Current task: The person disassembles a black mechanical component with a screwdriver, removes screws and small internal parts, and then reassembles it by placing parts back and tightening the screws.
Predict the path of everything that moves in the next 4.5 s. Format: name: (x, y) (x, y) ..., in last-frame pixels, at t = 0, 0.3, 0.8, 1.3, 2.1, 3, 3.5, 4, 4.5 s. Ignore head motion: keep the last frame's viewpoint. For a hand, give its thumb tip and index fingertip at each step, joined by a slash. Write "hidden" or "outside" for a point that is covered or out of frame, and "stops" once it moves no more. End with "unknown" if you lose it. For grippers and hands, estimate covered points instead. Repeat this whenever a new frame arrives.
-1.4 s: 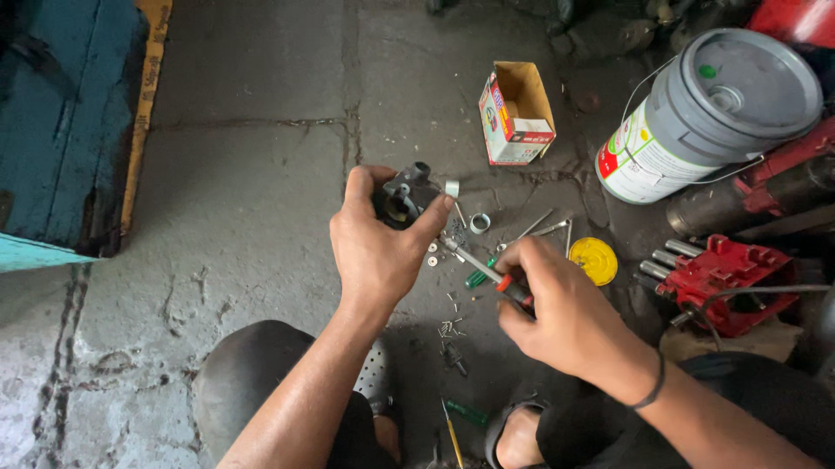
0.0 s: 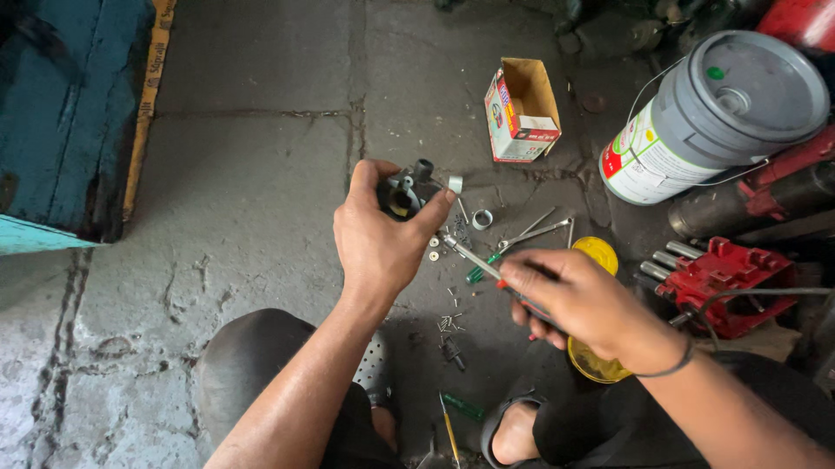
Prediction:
screwdriver with red and black handle: (500, 278) (497, 264) (494, 269) (501, 253) (499, 265) (493, 264) (483, 286) (479, 295) (480, 281)
left hand: (448, 195)/(400, 184) (436, 186)/(396, 186) (436, 195)/(389, 191) (433, 187)/(391, 186) (438, 193)/(394, 187) (438, 190)/(391, 180) (444, 198)/(393, 181) (361, 173)/(405, 172) (367, 161)/(393, 170)
right hand: (507, 275)/(498, 289) (513, 290)/(522, 251) (505, 287)/(506, 268) (508, 274)/(517, 249) (503, 283)/(517, 268) (489, 292)/(513, 270) (476, 313)/(486, 318) (471, 312)/(485, 317) (473, 290)/(478, 314)

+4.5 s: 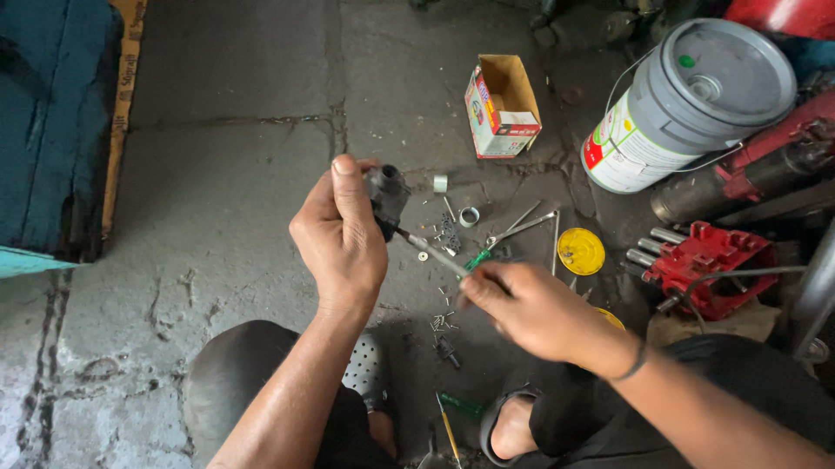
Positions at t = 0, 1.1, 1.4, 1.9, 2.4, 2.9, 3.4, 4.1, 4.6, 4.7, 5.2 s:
screwdriver with red and black handle: (467, 275) (469, 269) (468, 280) (468, 293) (469, 272) (465, 276) (456, 283) (479, 248) (481, 257) (482, 259) (480, 264)
left hand: (344, 160)/(373, 168) (347, 158)/(374, 165) (343, 157)/(375, 164) (346, 159)/(377, 169) (341, 159)/(372, 170) (339, 156)/(374, 169) (338, 162)/(375, 173) (352, 156)/(366, 187) (373, 164)/(374, 178) (373, 164)/(372, 173) (364, 171)/(375, 174)
right hand: (460, 285)/(467, 308) (456, 284)/(476, 276) (454, 315)/(467, 302) (467, 281)/(456, 311) (455, 285)/(463, 261) (455, 299)/(477, 287) (452, 285)/(460, 320) (470, 262)/(483, 232) (469, 271)/(506, 270) (467, 268)/(506, 273) (472, 272)/(502, 280)

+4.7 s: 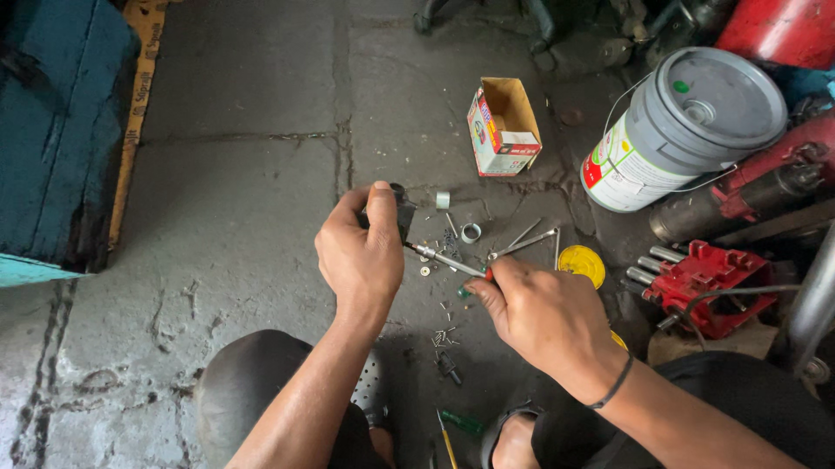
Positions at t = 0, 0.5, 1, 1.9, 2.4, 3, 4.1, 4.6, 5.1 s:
black pump housing with brass-coloured valves: (401, 214) (401, 217) (400, 219) (396, 219) (374, 216) (388, 231) (383, 213) (388, 214) (385, 220)
screwdriver with red and black handle: (483, 275) (480, 280) (474, 284) (467, 286) (492, 250) (491, 256) (485, 258) stops
left hand: (379, 184)/(377, 192) (370, 190)/(380, 193) (367, 197)/(381, 189) (360, 198)/(377, 187) (329, 183)/(359, 178) (344, 195)/(373, 187) (348, 194)/(364, 180) (351, 193)/(366, 177) (349, 197)/(364, 187)
right hand: (468, 284)/(505, 289) (472, 288)/(502, 296) (472, 291)/(493, 306) (476, 284)/(491, 332) (484, 267)/(502, 260) (479, 273)/(500, 264) (470, 274)/(491, 244) (471, 271)/(490, 239) (483, 282)/(498, 260)

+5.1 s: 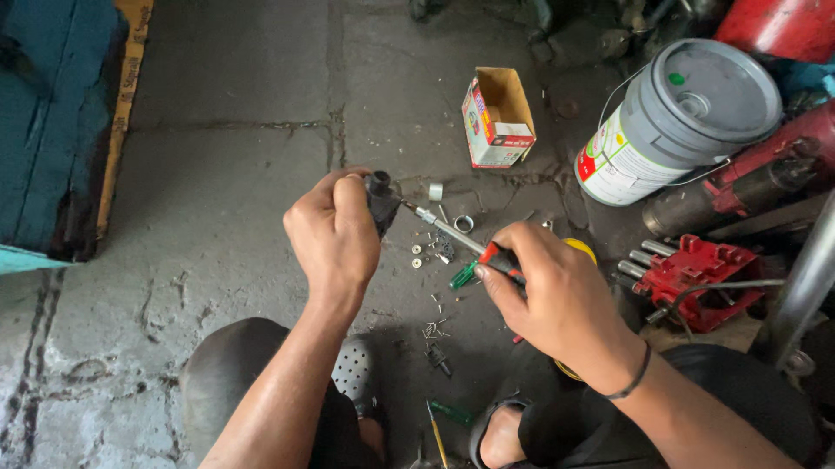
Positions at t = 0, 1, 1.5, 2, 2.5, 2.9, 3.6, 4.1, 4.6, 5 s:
black pump housing with brass-coloured valves: (381, 205) (381, 198) (341, 202) (357, 221) (364, 217) (367, 217) (363, 227) (367, 228) (369, 230) (374, 232)
screwdriver with red and black handle: (483, 250) (476, 252) (483, 234) (476, 349) (454, 329) stops
left hand: (344, 179)/(360, 169) (341, 174)/(359, 164) (275, 157)/(303, 151) (300, 164)/(328, 165) (304, 163)/(341, 162) (307, 171)/(353, 171) (315, 176)/(364, 184) (318, 176)/(362, 184) (320, 178)/(369, 186) (324, 179)/(366, 189)
right hand: (480, 269)/(496, 247) (469, 263)/(482, 242) (480, 241)/(493, 241) (471, 348)/(479, 351) (449, 321)/(455, 313) (449, 318)/(453, 312) (433, 315)/(433, 301) (437, 320)/(449, 303) (442, 316)/(444, 307) (437, 310)/(443, 297)

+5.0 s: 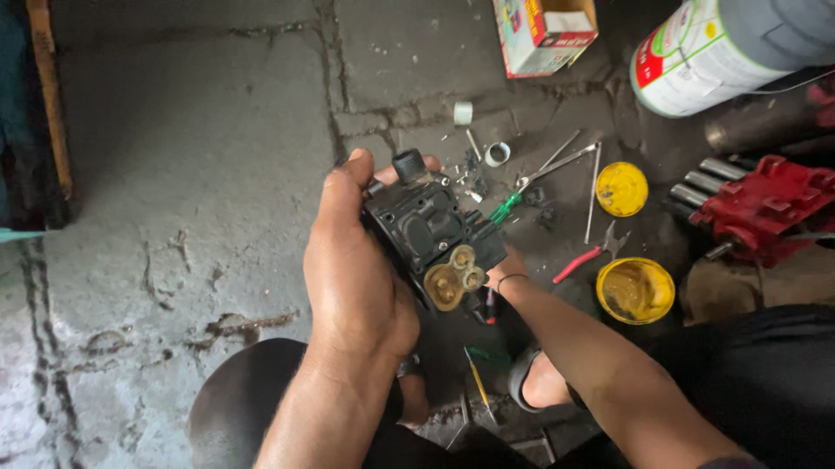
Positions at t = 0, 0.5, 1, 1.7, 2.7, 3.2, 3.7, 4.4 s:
black pump housing with brass-coloured valves: (429, 234) (441, 227) (454, 236) (468, 233) (480, 224) (517, 237) (513, 204) (456, 217)
small silver screw: hidden (546, 109) (544, 264) (515, 242) (523, 240) hidden hidden hidden
left hand: (350, 158)/(412, 168) (386, 145)/(440, 159) (399, 141)/(460, 162) (419, 142)/(458, 160) (424, 146)/(453, 164) (471, 141)/(478, 176) (459, 128)/(471, 167) (401, 129)/(428, 149)
right hand: (469, 261)/(474, 245) (552, 108)/(542, 101) (565, 268)/(543, 252) (531, 255)/(525, 237) (535, 251)/(544, 226) unknown

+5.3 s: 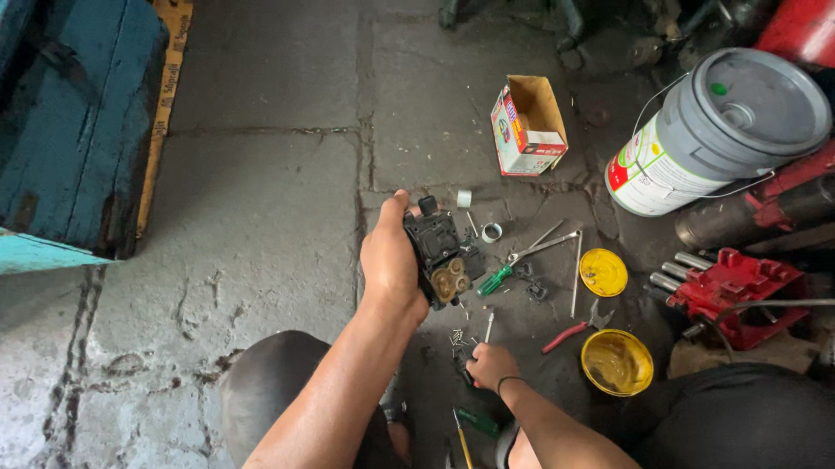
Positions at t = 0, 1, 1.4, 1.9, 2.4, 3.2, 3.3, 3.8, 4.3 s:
black pump housing with brass-coloured valves: (437, 253) (413, 235) (420, 237) (416, 239) (418, 237) (422, 236) (422, 236) (424, 225) (424, 240)
screwdriver with red and black handle: (485, 347) (583, 136) (573, 249) (545, 272) (538, 269) (540, 271) (538, 273) (524, 294) (537, 281)
left hand: (398, 194)/(428, 207) (364, 177)/(395, 186) (392, 172)/(406, 187) (383, 179)/(401, 192) (386, 179)/(403, 195) (414, 182)/(407, 190) (414, 183)/(406, 189) (424, 185)/(412, 190) (414, 184)/(407, 190)
right hand: (468, 362)/(474, 362) (561, 160)/(553, 159) (552, 269)/(563, 238) (529, 286)/(536, 254) (528, 282)/(537, 252) (540, 279)/(544, 254) (536, 281)/(547, 261) (527, 287)/(518, 289) (536, 295)/(539, 267)

